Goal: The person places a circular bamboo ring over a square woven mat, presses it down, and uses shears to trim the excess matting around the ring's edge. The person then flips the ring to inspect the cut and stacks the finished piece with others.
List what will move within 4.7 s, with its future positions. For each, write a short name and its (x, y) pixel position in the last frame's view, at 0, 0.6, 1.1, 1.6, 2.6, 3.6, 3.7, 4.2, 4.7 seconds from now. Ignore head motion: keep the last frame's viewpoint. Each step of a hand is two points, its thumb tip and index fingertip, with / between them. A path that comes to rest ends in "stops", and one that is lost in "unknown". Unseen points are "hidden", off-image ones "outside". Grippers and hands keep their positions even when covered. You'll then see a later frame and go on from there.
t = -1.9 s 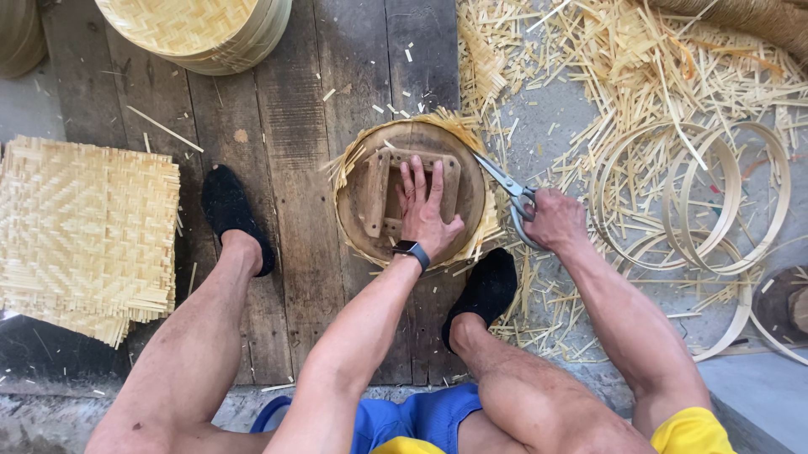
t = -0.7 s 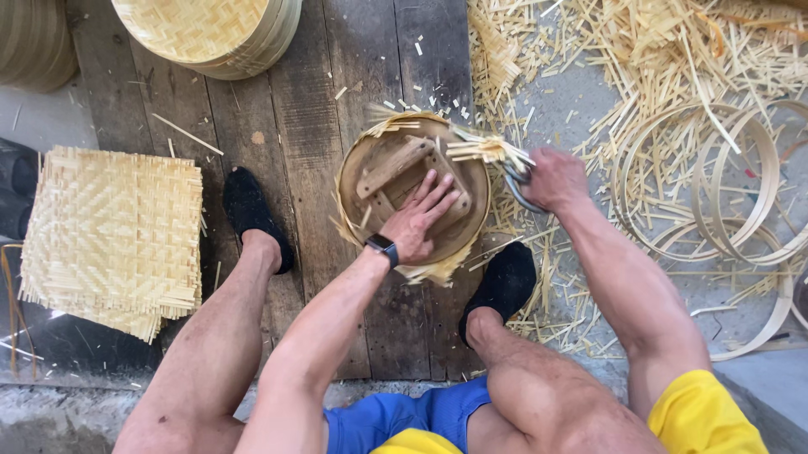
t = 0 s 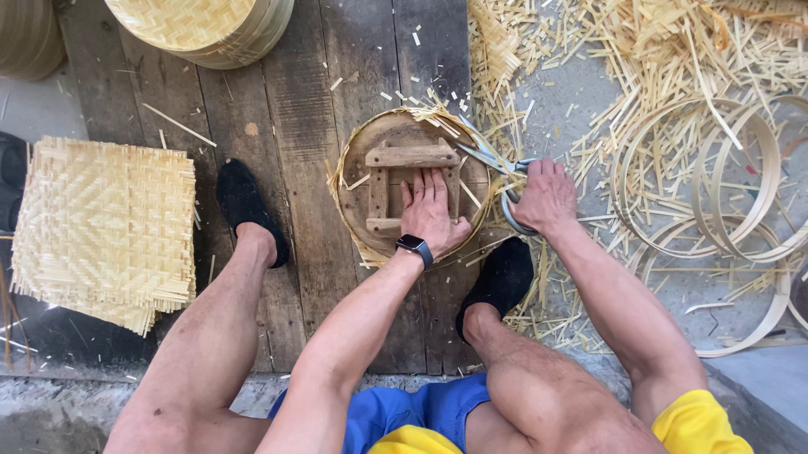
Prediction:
metal shears: (505, 170) (515, 171) (520, 167) (510, 160) (488, 152) (473, 147) (486, 159) (506, 162) (517, 179)
round woven bamboo tray: (413, 185) (413, 188) (414, 187) (411, 188) (405, 193) (405, 195) stops
left hand: (462, 221)/(431, 167) (455, 232)/(435, 173) (440, 249)/(441, 188) (450, 193)/(393, 154) (446, 230)/(427, 164) (459, 202)/(405, 170) (456, 211)/(408, 173) (448, 236)/(426, 175) (423, 257)/(432, 195)
right hand: (504, 196)/(537, 174) (529, 189)/(545, 182) (526, 182)/(546, 172) (516, 182)/(546, 171) (491, 168)/(522, 146) (481, 169)/(513, 139) (506, 171)/(520, 166) (520, 169)/(536, 165) (523, 176)/(538, 167)

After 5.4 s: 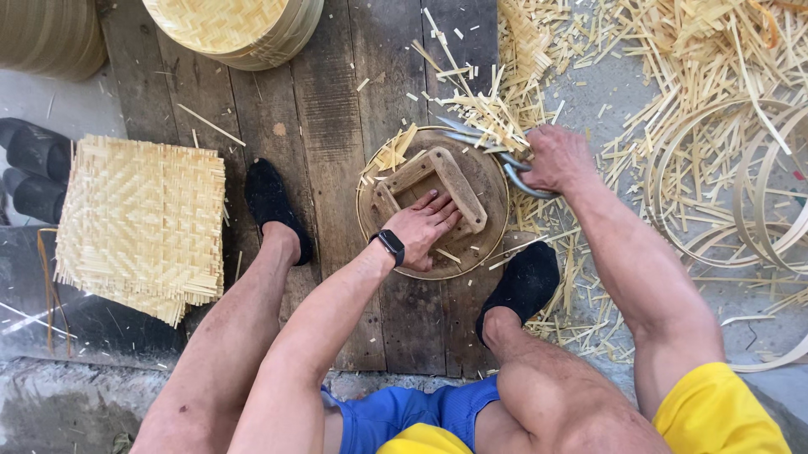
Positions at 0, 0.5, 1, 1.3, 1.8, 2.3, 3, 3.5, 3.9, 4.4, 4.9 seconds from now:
metal shears: (502, 154) (592, 123) (597, 136) stops
round wooden mold: (432, 202) (430, 200) (434, 198) (433, 202) (433, 203) (448, 178) (429, 164) (521, 209) (477, 197) (449, 181) (449, 181)
round woven bamboo tray: (432, 202) (431, 198) (436, 197) (435, 201) (434, 202) (449, 179) (422, 166) (478, 139) (376, 138) (434, 172) (437, 155)
left hand: (425, 263)/(459, 209) (403, 148)/(389, 129) (450, 127)/(447, 123) (449, 128)/(442, 122) (369, 169)/(366, 172) (414, 246)/(407, 240) (401, 227)/(384, 217) (447, 203)/(427, 170) (262, 126)/(296, 152) (395, 145)/(363, 123) (480, 241)/(486, 221)
right hand: (515, 169)/(539, 156) (580, 168)/(606, 148) (497, 189)/(502, 188) (496, 186)/(503, 189) (495, 218)/(502, 213) (512, 214)/(514, 208) (473, 186)/(479, 162) (603, 195)/(550, 163) (532, 206)/(497, 196) (516, 206)/(531, 219) (524, 222)/(521, 242)

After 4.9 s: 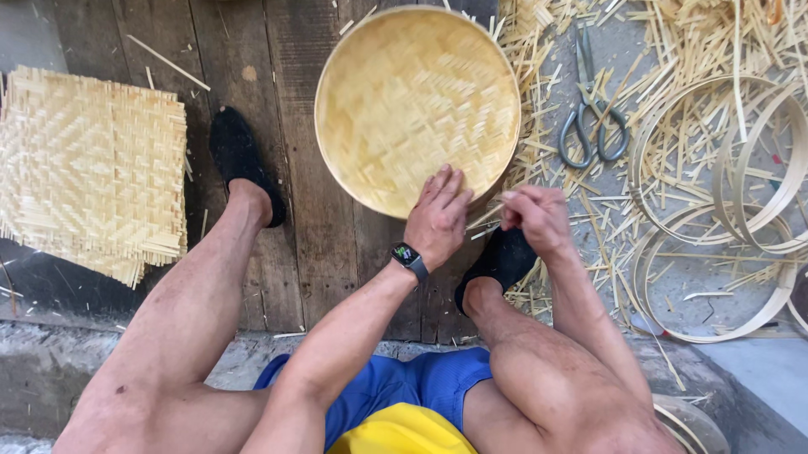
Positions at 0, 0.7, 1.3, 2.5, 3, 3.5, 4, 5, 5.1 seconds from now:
round woven bamboo tray: (418, 112) outside outside outside stops
square woven bamboo mat: (91, 166) (91, 166) (91, 166) (60, 166) (271, 150) (439, 138) (436, 133) (412, 129) (410, 130)
left hand: (460, 209)/(467, 188) (246, 3)/outside outside (50, 140)/(65, 168) unknown
right hand: (508, 189)/(503, 211) (508, 218)/(504, 212) (503, 214)/(500, 210) (511, 207)/(516, 205) (546, 171)/(561, 141) (507, 181)/(510, 171) (429, 199)/(433, 152) (617, 140)/(662, 122) (686, 157)/(737, 148)

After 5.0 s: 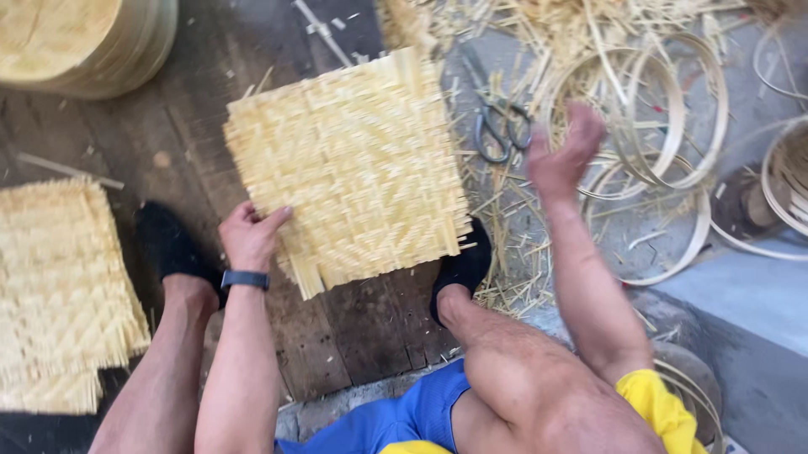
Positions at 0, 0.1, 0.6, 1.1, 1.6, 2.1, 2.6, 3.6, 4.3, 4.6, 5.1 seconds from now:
square woven bamboo mat: (347, 170) (346, 171) (372, 176) stops
thin bamboo ring: (675, 111) (675, 111) outside outside (446, 216) (523, 249) (534, 241) (411, 210) (448, 206) (427, 190) (375, 150)
thin bamboo ring: (664, 113) (664, 113) (709, 88) (625, 46) (565, 81) (620, 156) (633, 140) (547, 57) stops
left hand: (287, 211)/(271, 201) (283, 210)/(251, 197) (207, 181)/(139, 176) (394, 161)/(384, 140) (310, 157)/(349, 151) (470, 138)/(490, 139) (468, 85)/(519, 119) (295, 175)/(319, 197) (318, 176)/(339, 207) (295, 181)/(318, 210) (246, 172)/(271, 168)
right hand: (531, 135)/(562, 112) (594, 135)/(630, 118) outside outside (537, 297)/(548, 275) (431, 222)/(452, 199) (453, 194)/(486, 168) (448, 121)/(457, 96) (438, 90)/(488, 123) (491, 60)/(500, 115) (483, 123)/(480, 104)

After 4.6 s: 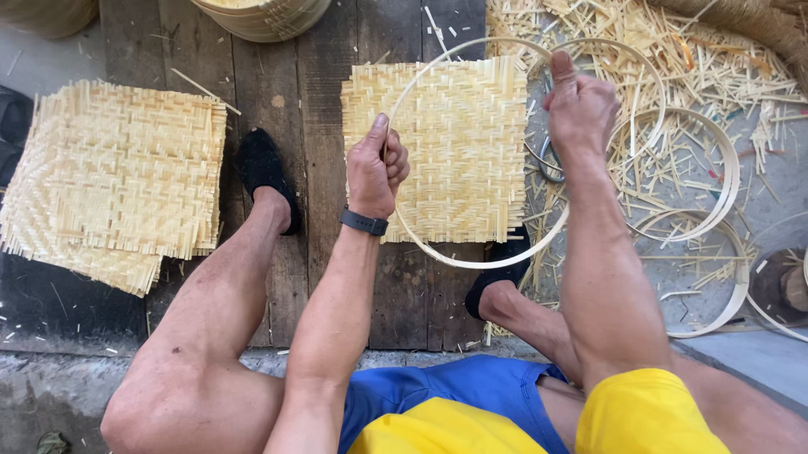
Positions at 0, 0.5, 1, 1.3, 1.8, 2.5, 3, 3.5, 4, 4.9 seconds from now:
square woven bamboo mat: (436, 151) (436, 151) (436, 151) (436, 151) (436, 151) (436, 151) (437, 104) (437, 130) (439, 143) (430, 147)
thin bamboo ring: (480, 153) (440, 116) (433, 138) (434, 133) (439, 136) (436, 132) (438, 129) (436, 143) (438, 151) (430, 148)
left hand: (371, 114)/(382, 145) (326, 105)/(347, 109) (356, 150)/(348, 136) (359, 145)/(353, 136) (364, 147)/(359, 144) (389, 93)/(375, 74) (428, 53)/(428, 54) (434, 61)/(428, 72) (433, 63)/(423, 80) (340, 94)/(343, 99)
right hand: (565, 51)/(557, 108) (538, 118)/(538, 104) (513, 136)/(518, 121) (508, 132)/(513, 125) (513, 135)/(524, 126) (441, 204)/(452, 132) (423, 166)/(419, 124) (477, 63)/(483, 66) (497, 83)/(491, 121) (552, 87)/(550, 104)

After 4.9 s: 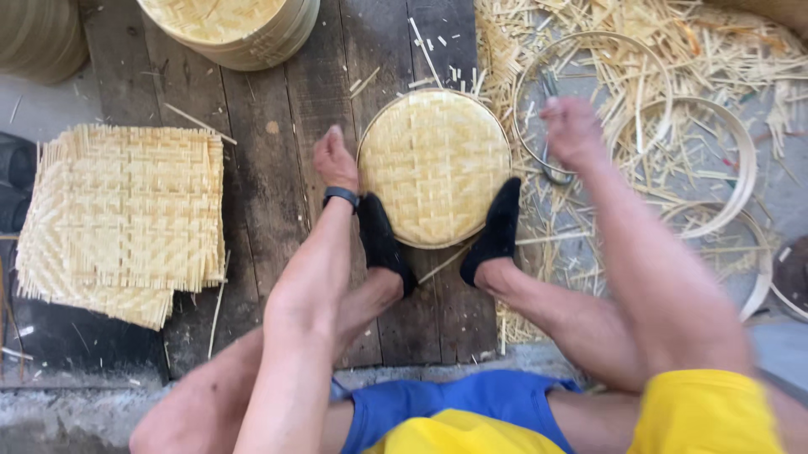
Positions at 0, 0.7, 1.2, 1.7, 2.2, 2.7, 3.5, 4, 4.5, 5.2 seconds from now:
metal shears: (555, 132) (555, 132) (555, 132) (555, 132) (555, 132) (555, 132) (555, 132) (547, 188) (525, 168) (501, 146)
square woven bamboo mat: (434, 166) (412, 166) (408, 170) (408, 177) (421, 185) (422, 188) (417, 188) stops
thin bamboo ring: (434, 168) (412, 166) (407, 172) (408, 177) (421, 185) (422, 188) (417, 188) stops
thin bamboo ring: (592, 103) (592, 103) (667, 175) (676, 190) stops
left hand: (339, 126)/(342, 128) (323, 156)/(335, 160) (325, 152)/(343, 159) (323, 158)/(341, 158) (334, 152)/(352, 154) (402, 201)/(380, 167) (461, 168)/(407, 139) (464, 191)/(436, 139) (457, 205)/(445, 146) (438, 222)/(456, 167)
right hand: (553, 98)/(553, 113) (561, 176)/(569, 162) (586, 160)/(597, 168) (498, 138)/(470, 148) (501, 162)/(491, 159) (446, 176)/(430, 133) (541, 185)/(568, 175) (521, 208)/(538, 202) (527, 182)/(540, 182) (510, 162)/(525, 158)

